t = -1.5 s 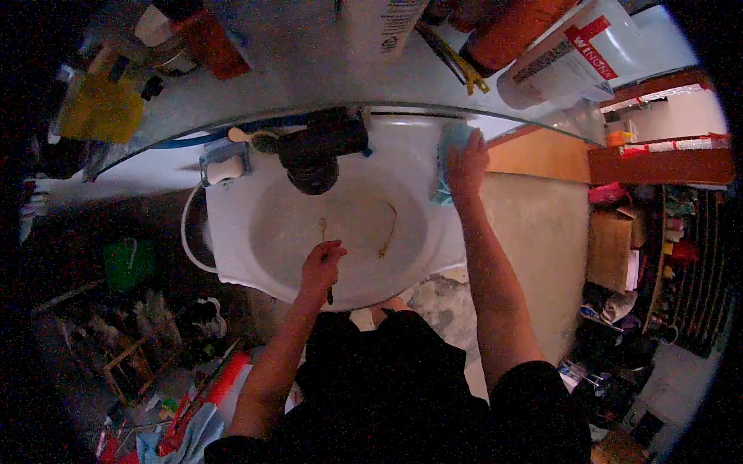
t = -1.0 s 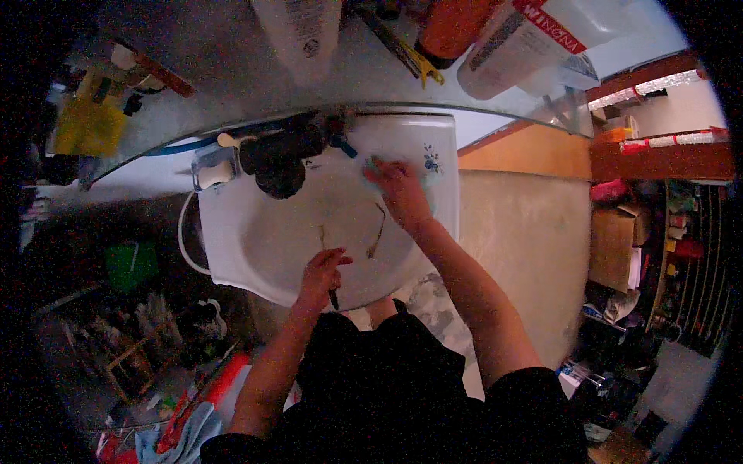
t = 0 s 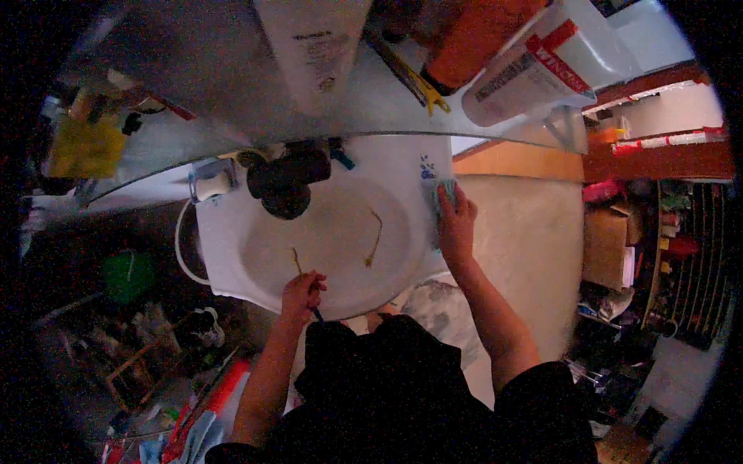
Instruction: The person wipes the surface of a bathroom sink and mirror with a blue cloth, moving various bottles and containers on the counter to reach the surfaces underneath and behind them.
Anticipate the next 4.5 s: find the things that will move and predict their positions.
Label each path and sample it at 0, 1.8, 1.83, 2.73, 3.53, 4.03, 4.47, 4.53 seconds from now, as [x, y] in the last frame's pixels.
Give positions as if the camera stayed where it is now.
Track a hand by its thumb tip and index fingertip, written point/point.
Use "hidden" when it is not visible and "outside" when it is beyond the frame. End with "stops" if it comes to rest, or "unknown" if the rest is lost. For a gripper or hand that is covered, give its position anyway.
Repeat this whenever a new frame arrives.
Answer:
light blue cleaning cloth: [443, 195] [426, 200] [427, 213] [426, 192] [351, 273] [293, 197] [331, 223] [303, 204]
dark-handled toothbrush: [306, 288] [441, 237] [440, 251] [423, 200] [348, 308] [246, 207] [322, 258] [295, 247]
left hand: [312, 269]/[321, 274] [435, 240]/[440, 208] [431, 248]/[437, 216] [414, 221]/[424, 205] [342, 306]/[345, 296] [255, 224]/[254, 200] [318, 269]/[322, 245] [310, 259]/[312, 234]
right hand: [447, 206]/[440, 182] [432, 225]/[428, 200] [432, 233]/[429, 209] [432, 204]/[429, 186] [356, 291]/[348, 272] [264, 207]/[249, 185] [334, 229]/[325, 204] [325, 215]/[321, 187]

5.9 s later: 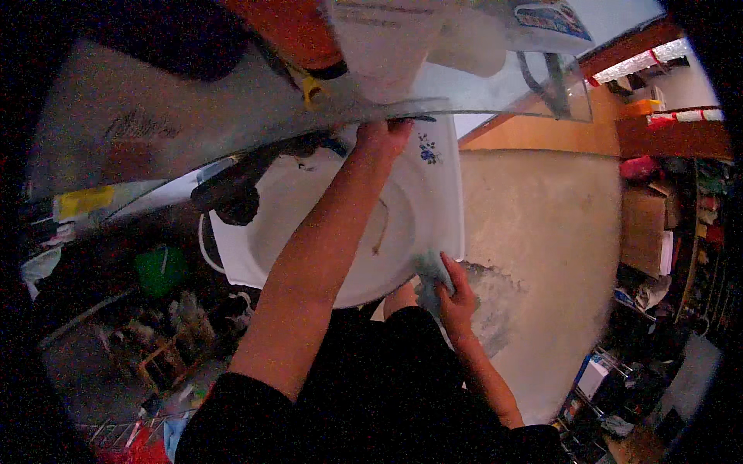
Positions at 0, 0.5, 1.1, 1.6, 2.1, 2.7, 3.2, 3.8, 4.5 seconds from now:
light blue cleaning cloth: [432, 271] [423, 250] [343, 222] [330, 226] [344, 228] [345, 228] [360, 228] [344, 218] [349, 212]
left hand: [395, 108]/[393, 104] [387, 142]/[391, 138] [335, 244]/[331, 227] [336, 225]/[335, 208] [328, 226]/[328, 214] [342, 229]/[345, 217] [356, 233]/[353, 215] [336, 217]/[343, 210] [343, 240]/[338, 221]
right hand: [441, 282]/[445, 254] [440, 233]/[433, 228] [357, 202]/[353, 184] [322, 226]/[323, 213] [346, 196]/[346, 188] [340, 216]/[343, 203] [347, 199]/[354, 193] [345, 211]/[350, 195] [359, 200]/[364, 193]

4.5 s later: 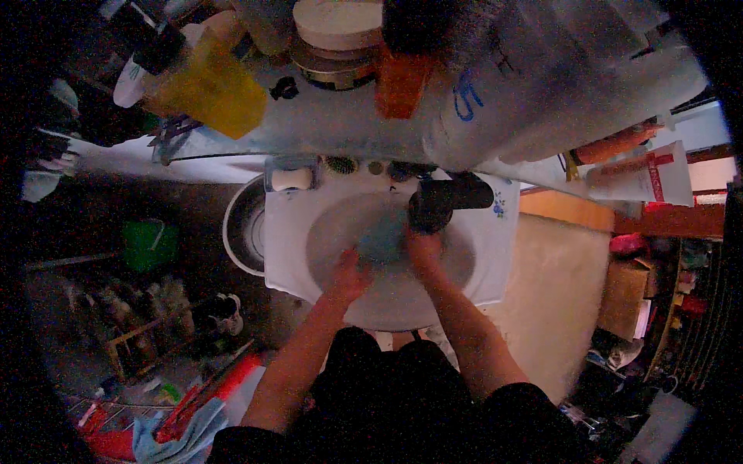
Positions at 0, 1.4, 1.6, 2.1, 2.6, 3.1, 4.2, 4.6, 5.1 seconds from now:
light blue cleaning cloth: [382, 240] [375, 244] [370, 243] [379, 243] [391, 241] [389, 243] [365, 265] [379, 238] [376, 262]
left hand: [368, 267]/[366, 247] [371, 254]/[377, 240] [359, 225]/[382, 222] [368, 216]/[377, 215] [392, 239]/[381, 221] [400, 248]/[392, 223] [365, 222]/[377, 224] [358, 226]/[369, 226] [352, 250]/[356, 232]
right hand: [397, 230]/[402, 225] [373, 229]/[379, 223] [374, 235]/[383, 223] [382, 233]/[389, 226] [390, 233]/[377, 235] [388, 233]/[372, 234] [371, 252]/[375, 238] [396, 233]/[400, 219] [399, 276]/[401, 262]

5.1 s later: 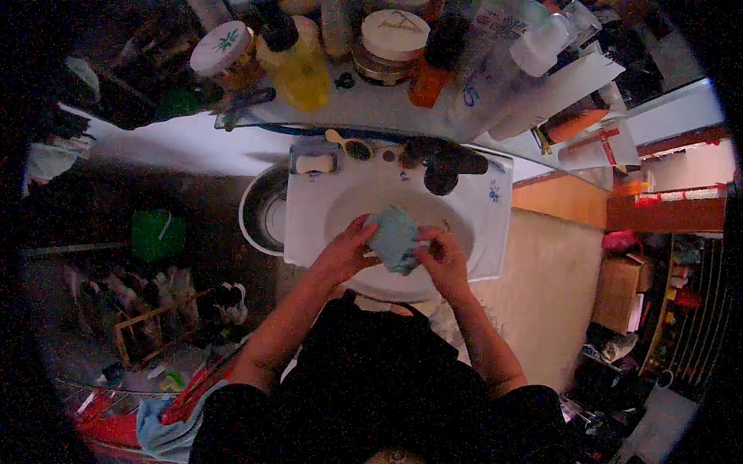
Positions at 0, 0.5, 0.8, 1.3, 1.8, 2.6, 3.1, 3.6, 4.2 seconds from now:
light blue cleaning cloth: [395, 239] [340, 261] [338, 263] [335, 263] [341, 262] [340, 262] [356, 262] [392, 264] [470, 247]
left hand: [374, 227]/[375, 213] [342, 245]/[339, 239] [340, 247]/[335, 242] [339, 246]/[338, 243] [343, 246]/[336, 241] [342, 245]/[334, 241] [358, 247]/[349, 236] [373, 245]/[371, 238] [391, 244]/[395, 228]
right hand: [415, 251]/[417, 238] [407, 233]/[404, 219] [396, 229]/[396, 220] [399, 208]/[403, 198] [398, 200]/[400, 200] [394, 198]/[397, 195] [400, 216]/[406, 205] [391, 261]/[401, 237] [506, 237]/[488, 214]

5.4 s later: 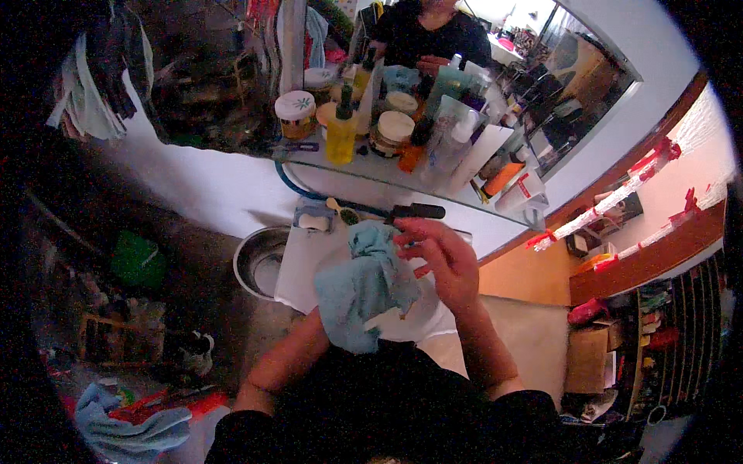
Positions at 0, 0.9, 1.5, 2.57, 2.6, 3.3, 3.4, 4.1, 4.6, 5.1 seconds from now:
light blue cleaning cloth: [363, 284] [390, 265] [402, 288] [385, 291] [383, 291] [344, 304] [349, 301] [337, 303] [323, 297] [287, 296]
clear B5 pump bottle: [447, 157] [447, 157] [447, 157] [447, 157] [447, 157] [447, 157] [447, 157] [451, 157] [419, 289] [357, 289]
tall white tube: [481, 157] [481, 157] [481, 157] [481, 157] [481, 157] [481, 157] [481, 157] [486, 146] [430, 256] [348, 274]
left hand: [399, 271]/[382, 256] [371, 271]/[369, 251] [346, 275]/[344, 266] [420, 249]/[422, 222] [419, 252]/[420, 225] [373, 286]/[388, 280] [365, 290]/[381, 282] [354, 295]/[366, 285] [348, 283]/[357, 272] [310, 289]/[313, 274]
right hand: [414, 246]/[398, 228] [430, 273]/[425, 252] [446, 290]/[445, 269] [405, 267]/[395, 262] [402, 268]/[392, 262] [382, 272]/[383, 243] [434, 239]/[448, 210] [419, 156]/[503, 157] [387, 299]/[419, 251] [361, 295]/[370, 270]

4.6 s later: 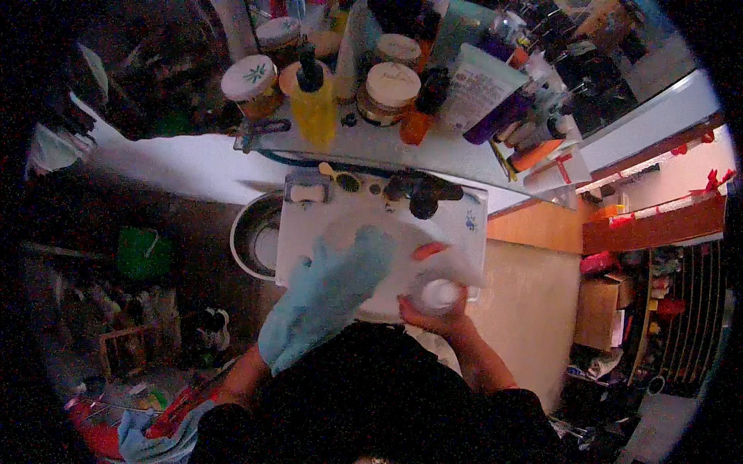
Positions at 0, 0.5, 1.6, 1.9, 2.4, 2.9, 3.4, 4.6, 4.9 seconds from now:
light blue cleaning cloth: [325, 296] [287, 297] [323, 296] [328, 303] [337, 295] [356, 238] [320, 281] [302, 271] [302, 271]
clear B5 pump bottle: [434, 295] [364, 258] hidden hidden hidden hidden [368, 252] stops
tall white tube: [447, 261] [353, 244] [367, 238] stops
pale green tube: [476, 90] [476, 90] [476, 90] [476, 90] [452, 78] [453, 91] [458, 95] [383, 297] [386, 282]
small orange bottle with black cap: [420, 116] [420, 116] [420, 116] [420, 116] [420, 116] [420, 116] [420, 116] [372, 284] hidden
left hand: [352, 279]/[361, 261] [310, 286]/[312, 265] [347, 284]/[366, 257] [355, 281]/[380, 255] [361, 234]/[383, 206] [361, 211]/[366, 189] [311, 242]/[311, 226] [371, 287]/[375, 269] [370, 274]/[381, 262]
right hand: [396, 301]/[433, 250] [370, 264]/[377, 237] [468, 172]/[524, 127] [442, 109]/[489, 39] [437, 106]/[471, 69] [448, 108]/[470, 75] [456, 95]/[477, 66] [393, 287]/[388, 280] [421, 282]/[420, 268]

